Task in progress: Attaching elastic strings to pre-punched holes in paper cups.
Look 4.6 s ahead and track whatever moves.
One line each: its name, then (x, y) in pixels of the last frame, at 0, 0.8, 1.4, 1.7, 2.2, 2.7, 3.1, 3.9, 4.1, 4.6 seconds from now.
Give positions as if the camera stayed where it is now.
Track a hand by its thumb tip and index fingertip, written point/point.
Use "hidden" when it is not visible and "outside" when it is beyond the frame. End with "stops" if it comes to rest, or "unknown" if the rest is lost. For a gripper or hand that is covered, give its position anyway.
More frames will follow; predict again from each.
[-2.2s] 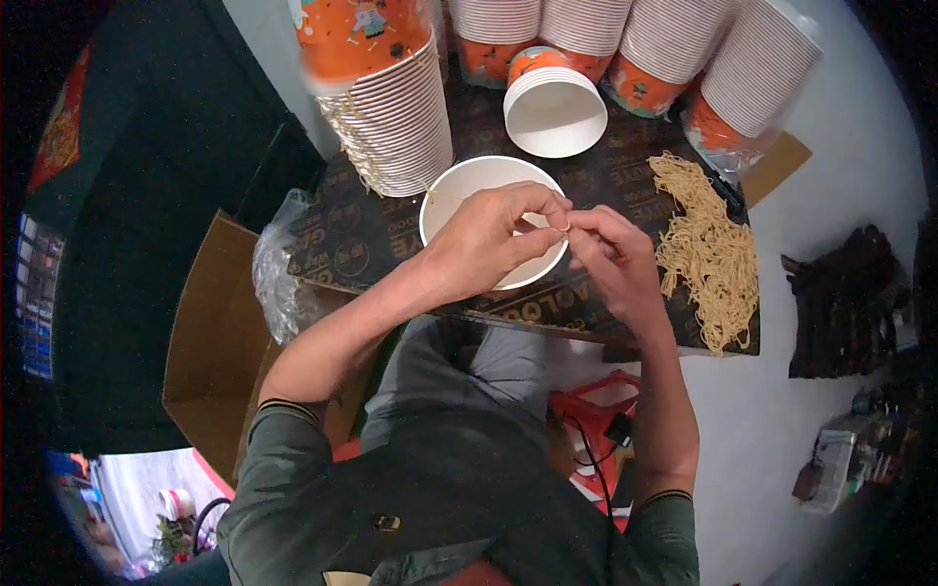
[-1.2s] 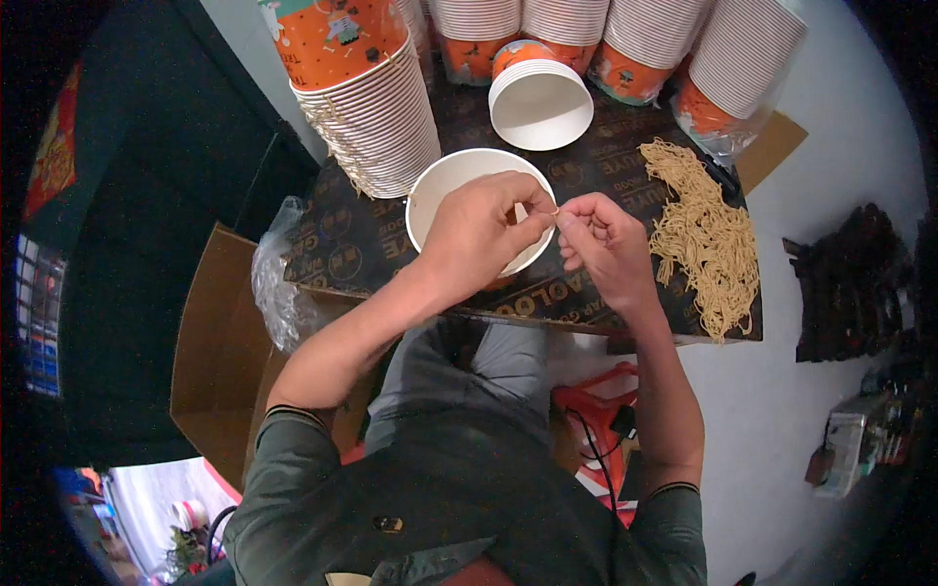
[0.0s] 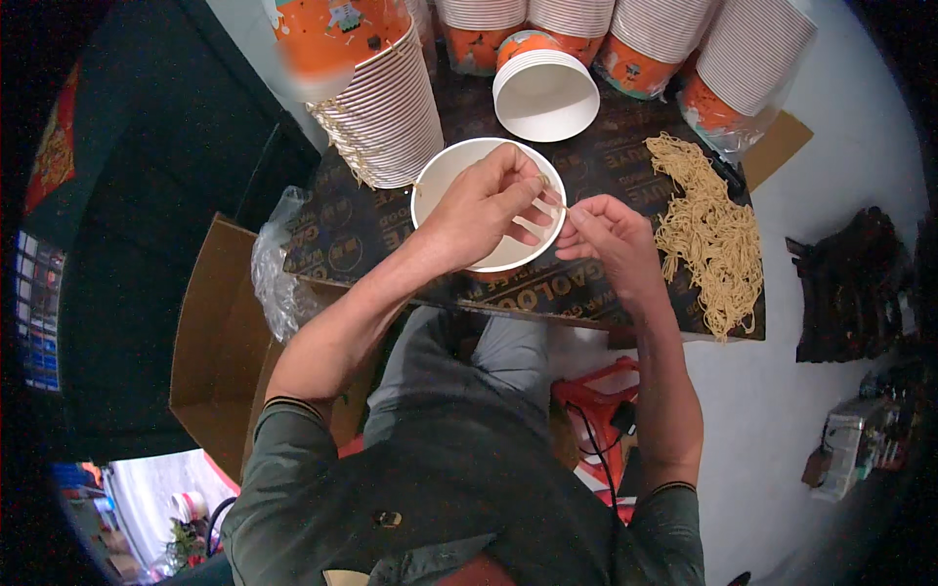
orange paper cup: (488, 207) (482, 191) (484, 182) (498, 169) (506, 167) (507, 168) (505, 169) (520, 170) (515, 172) (510, 170)
tan elastic string: (557, 201) (551, 196) (459, 164) (469, 148) (483, 147) (488, 149) (487, 149) (515, 152) (505, 153) (495, 151)
left hand: (540, 175)/(537, 186) (543, 186)/(548, 187) (543, 218)/(511, 228) (546, 213)/(531, 208) (542, 210)/(533, 213) (538, 206)/(529, 211) (539, 202)/(529, 204) (545, 226)/(537, 221) (546, 233)/(538, 226) (540, 225)/(534, 220)
right hand: (575, 209)/(565, 216) (551, 230)/(538, 234) (562, 225)/(543, 227) (556, 229)/(542, 227) (554, 227)/(552, 224) (559, 221)/(564, 215) (556, 229)/(560, 224) (566, 225)/(575, 211) (565, 219)/(574, 207) (559, 224)/(563, 210)

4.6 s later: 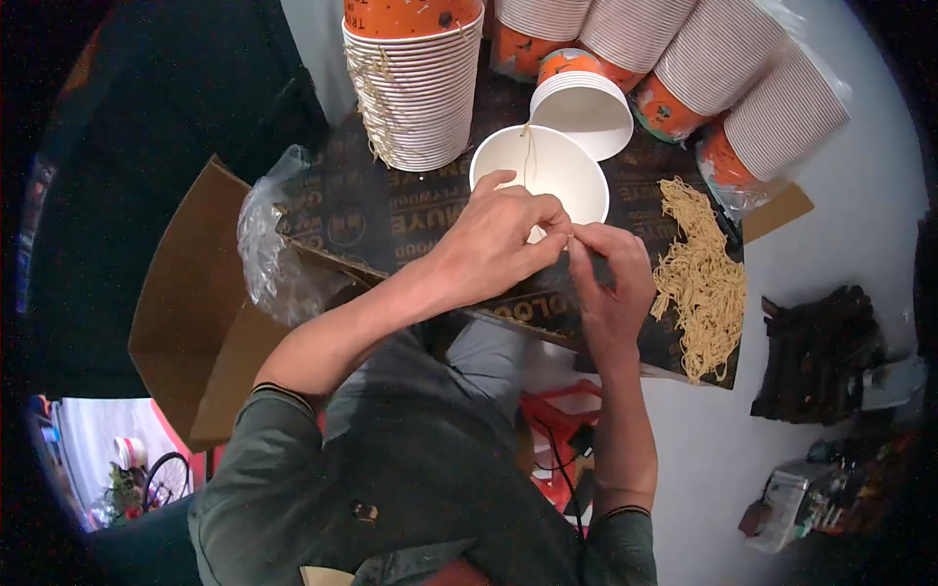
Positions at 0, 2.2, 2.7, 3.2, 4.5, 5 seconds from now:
orange paper cup: (539, 182) (539, 178) (536, 177) (539, 176) outside outside
tan elastic string: (529, 160) (533, 168) (530, 169) (538, 178) hidden hidden
left hand: (557, 243)/(550, 236) (545, 236)/(544, 231) (542, 233)/(539, 231) (540, 241)/(540, 230) outside outside
right hand: (574, 245)/(582, 233) (559, 244)/(566, 237) (572, 242)/(579, 233) (586, 233)/(593, 225) outside unknown

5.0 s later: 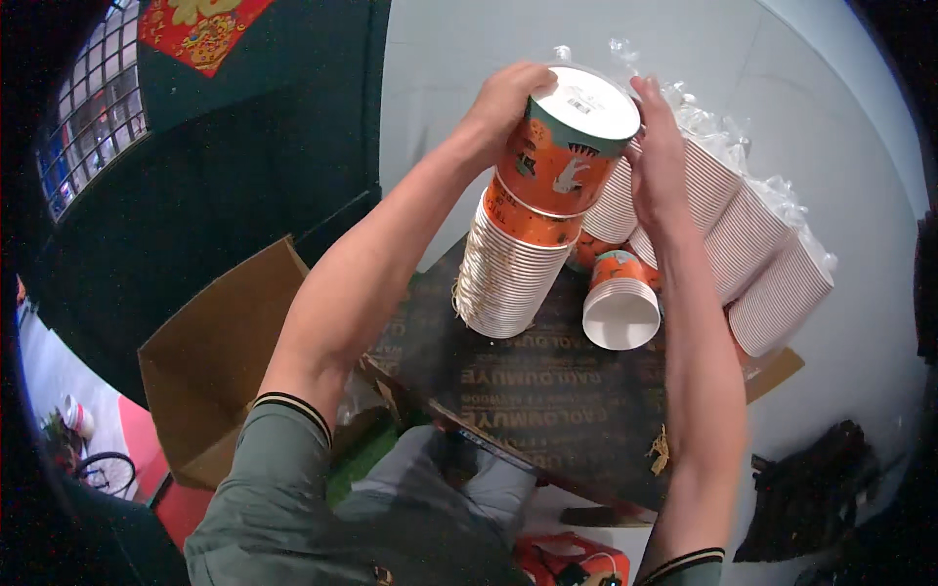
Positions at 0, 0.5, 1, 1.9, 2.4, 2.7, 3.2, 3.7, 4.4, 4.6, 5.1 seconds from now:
orange paper cup: (569, 144) (563, 187) (554, 201) stops
orange paper cup: hidden hidden hidden (620, 310) (608, 356) (599, 370) (607, 374) stops
short stack of nested paper cups: (621, 300) (621, 300) (626, 302) (646, 274) (687, 351) stops
left hand: (559, 74)/(566, 82) (539, 106)/(558, 127) (520, 313)/(529, 300) (595, 313)/(590, 277) (579, 360)/(574, 315) (563, 366)/(550, 333) (535, 413)/(547, 378) (554, 469)/(564, 458) (561, 513)/(569, 506) (537, 518)/(544, 512) (522, 529)/(531, 523)
right hand: (647, 89)/(633, 78) (593, 145)/(605, 135) (655, 317)/(662, 309) (660, 317)/(670, 305) (642, 368)/(636, 351) (676, 392)/(670, 383) (696, 427)/(698, 435) (738, 418)/(731, 419) (730, 425)/(728, 416) (731, 425)/(729, 419) (721, 436)/(722, 432)

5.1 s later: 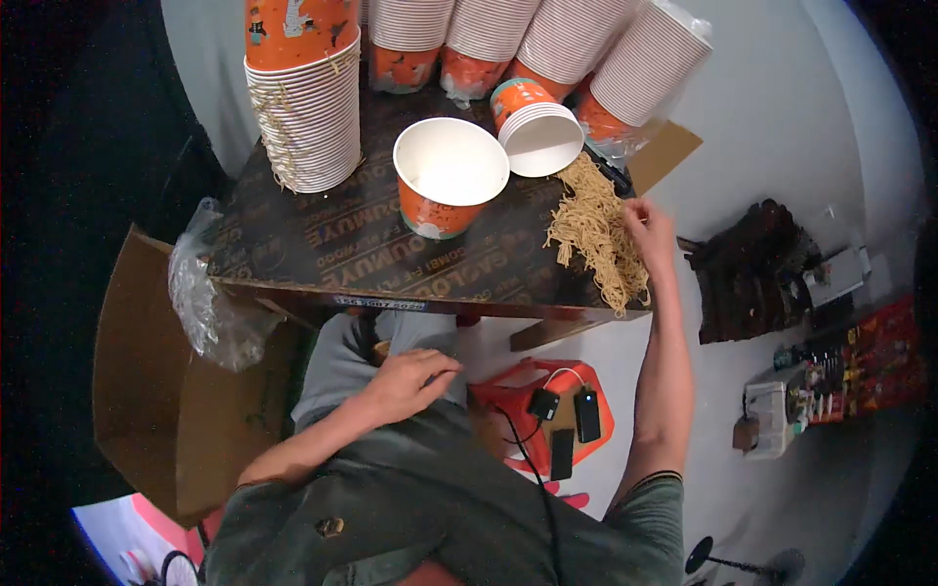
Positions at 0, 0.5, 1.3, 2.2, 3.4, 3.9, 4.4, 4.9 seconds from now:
tan elastic string: hidden hidden hidden hidden (627, 192) (613, 192) (605, 141) (580, 49)
left hand: (449, 378)/(457, 368) (470, 366)/(477, 356) (523, 336)/(530, 328) (512, 346)/(520, 337) (614, 198)/(612, 198) (602, 179)/(599, 188) (599, 95)/(595, 106) outside
right hand: (622, 209)/(622, 205) (612, 225)/(616, 228) (613, 238)/(613, 243) (633, 210)/(631, 218) (642, 185)/(634, 194) (624, 201)/(620, 205) (615, 200)/(614, 193) (604, 192)/(588, 191)

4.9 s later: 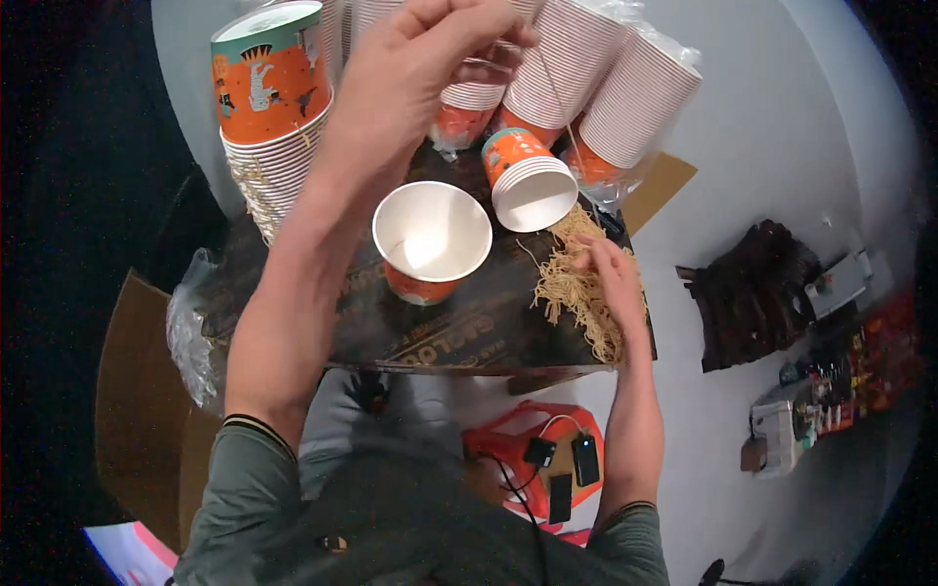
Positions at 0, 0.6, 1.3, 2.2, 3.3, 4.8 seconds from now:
tan elastic string: (563, 117) (519, 322) (481, 343) (479, 338) (484, 271) (495, 308)
left hand: (509, 13)/(531, 36) (496, 336)/(496, 330) (470, 350)/(477, 341) (471, 337)/(477, 320) (422, 272)/(423, 241) (458, 288)/(458, 277)
right hand: (598, 246)/(582, 243) (501, 346)/(498, 313) (480, 356)/(477, 332) (478, 351)/(482, 337) (493, 279)/(497, 274) (474, 298)/(485, 290)

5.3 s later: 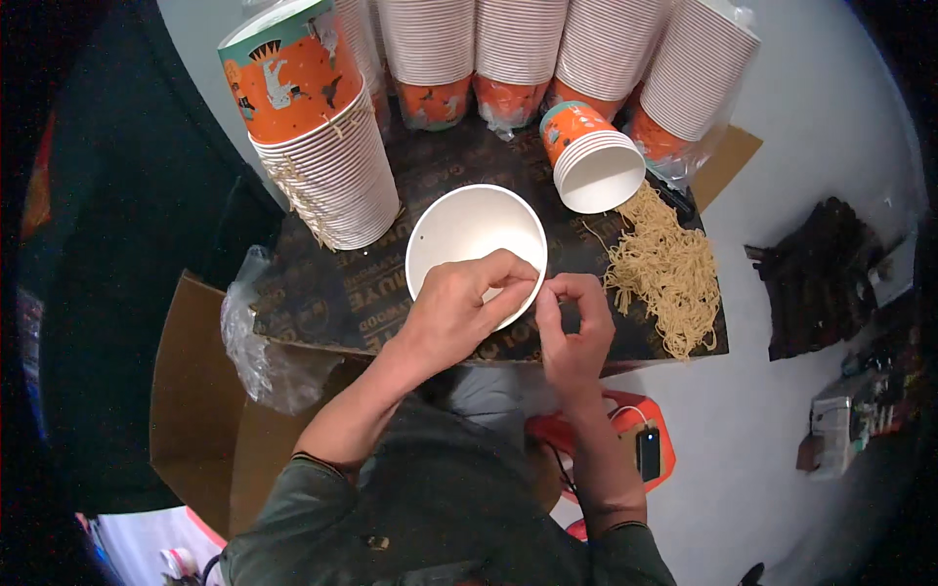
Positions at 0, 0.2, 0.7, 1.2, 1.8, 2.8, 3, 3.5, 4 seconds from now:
orange paper cup: (476, 249) (474, 249) (462, 240) (433, 225) (418, 257) (415, 267) (415, 270) (419, 273) (422, 266)
tan elastic string: (544, 284) (542, 285) (533, 283) (523, 273) (518, 251) (514, 244) (528, 252) (501, 260) (499, 248)
left hand: (523, 289)/(525, 278) (525, 288)/(522, 280) (521, 275)/(522, 267) (511, 244)/(504, 241) (501, 257)/(500, 259) (498, 258)/(491, 259) (495, 257)/(493, 259) (489, 253)/(489, 254) (488, 258)/(488, 249)
right hand: (544, 296)/(552, 290) (542, 296)/(550, 291) (524, 292)/(525, 289) (542, 297)/(539, 297) (537, 244)/(538, 241) (530, 229)/(537, 232) (537, 196)/(546, 192) (505, 266)/(509, 264) (498, 261)/(501, 255)

